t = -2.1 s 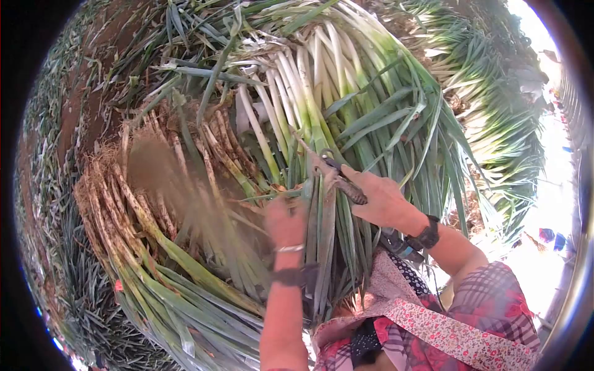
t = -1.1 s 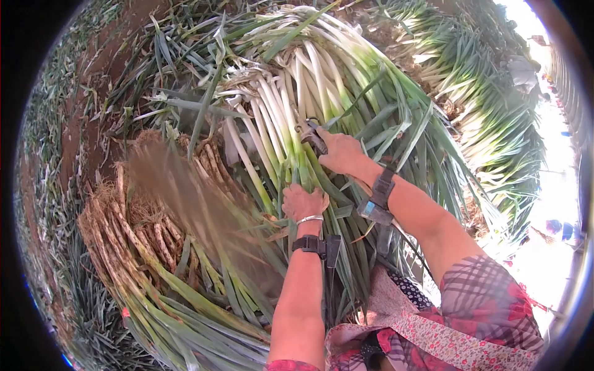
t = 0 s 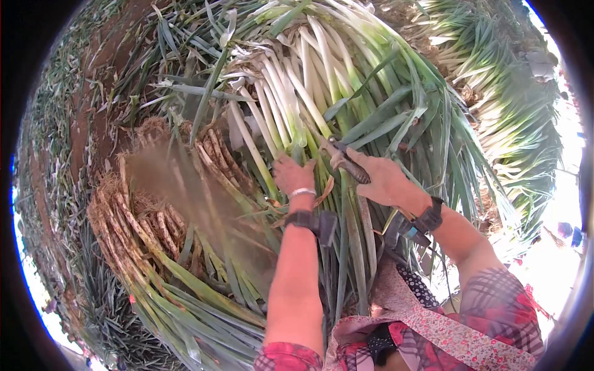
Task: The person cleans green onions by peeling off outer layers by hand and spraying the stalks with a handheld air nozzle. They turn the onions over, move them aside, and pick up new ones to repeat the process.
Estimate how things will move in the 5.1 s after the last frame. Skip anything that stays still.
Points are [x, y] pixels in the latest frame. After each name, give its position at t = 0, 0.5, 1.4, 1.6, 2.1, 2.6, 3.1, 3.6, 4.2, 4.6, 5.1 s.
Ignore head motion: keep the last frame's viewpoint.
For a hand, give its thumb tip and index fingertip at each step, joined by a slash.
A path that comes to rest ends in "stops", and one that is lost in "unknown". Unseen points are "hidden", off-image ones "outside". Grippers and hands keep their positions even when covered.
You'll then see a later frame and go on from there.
handheld air nozzle: [345, 162] [347, 162] [310, 244] [304, 254] [348, 221] [338, 170] [298, 116] [278, 111] [359, 161] [377, 202] [350, 198]
green onion with white stalk: [297, 144] [275, 147] [330, 162] [330, 162] [330, 162] [330, 162] [330, 162] [330, 162] hidden hidden hidden
thick green onion: hidden hidden [315, 172] [315, 172] [315, 172] [311, 163] [308, 160] [306, 159] [337, 158] [295, 182] [348, 163]
long peeled onion leaf: hidden [308, 218] [155, 145] stops
left hand: [291, 157]/[276, 160] [246, 113]/[247, 115] [239, 254]/[220, 251] [241, 253]/[227, 252] [303, 221]/[286, 210] [328, 194]/[304, 178] [328, 193]/[305, 178] [327, 189]/[305, 181] [352, 184]/[338, 174] [310, 207]/[288, 173] [360, 221]/[353, 208]
right hand: [362, 187]/[353, 150] [364, 188]/[355, 148] [344, 261]/[319, 230] [340, 271]/[314, 242] [370, 248]/[358, 212] [362, 193]/[348, 158] [324, 134]/[308, 107] [301, 125]/[283, 103] [389, 192]/[370, 147] [401, 231]/[387, 187] [374, 227]/[358, 184]

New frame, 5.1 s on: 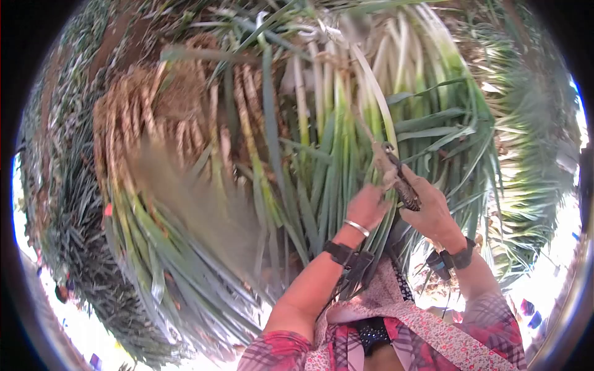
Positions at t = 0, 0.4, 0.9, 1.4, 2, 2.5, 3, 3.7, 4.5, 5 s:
handheld air nozzle: [395, 175] [298, 184] [280, 175] [268, 121] [261, 143] [258, 138] [393, 102] [310, 186] [304, 171] [293, 179]
slender green onion: [267, 190] [255, 173] [256, 175] [257, 174] [260, 199] [255, 205] [329, 128] [370, 143] hidden hidden
left hand: [383, 205]/[380, 191] [263, 188]/[250, 188] [257, 191]/[252, 179] [272, 187]/[261, 187] [273, 214]/[268, 217] [264, 220]/[256, 221] [344, 157]/[341, 147] [277, 170]/[265, 160] [288, 158]/[279, 162] [275, 174]/[271, 171]
right hand: [407, 210]/[407, 166] [317, 217]/[306, 184] [304, 198]/[290, 165] [284, 143]/[278, 112] [283, 165]/[272, 135] [271, 158]/[266, 128] [390, 128]/[393, 89] [334, 207]/[323, 172] [320, 198]/[313, 162] [317, 203]/[304, 170]

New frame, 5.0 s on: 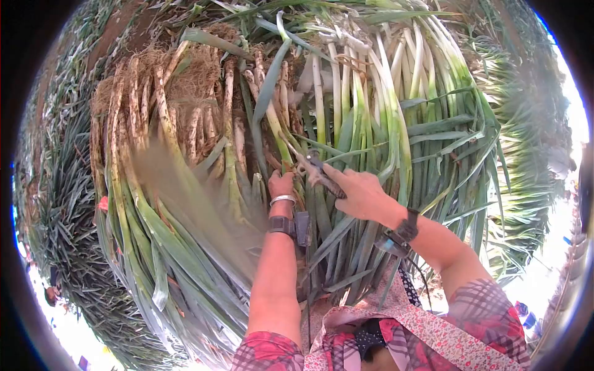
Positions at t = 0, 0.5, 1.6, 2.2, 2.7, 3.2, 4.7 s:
handheld air nozzle: [318, 175] [289, 124] [303, 158] [273, 111] [288, 111] [455, 97] [336, 197]
long green onion: [284, 153] [282, 151] [277, 169] [275, 164] [268, 158] [398, 103] [398, 144]
long green onion: hidden hidden [266, 167] [265, 162] [254, 152] [282, 149] [282, 149]
left hand: [290, 172]/[284, 170] [286, 172]/[279, 169] [273, 182]/[264, 175] [290, 179]/[273, 173] [280, 165]/[274, 165] [399, 111]/[386, 96] [199, 92]/[189, 81]
right hand: [342, 201]/[330, 166] [308, 146]/[297, 113] [328, 182]/[311, 149] [291, 131]/[281, 102] [310, 133]/[298, 105] [451, 124]/[453, 83] [357, 221]/[346, 187]

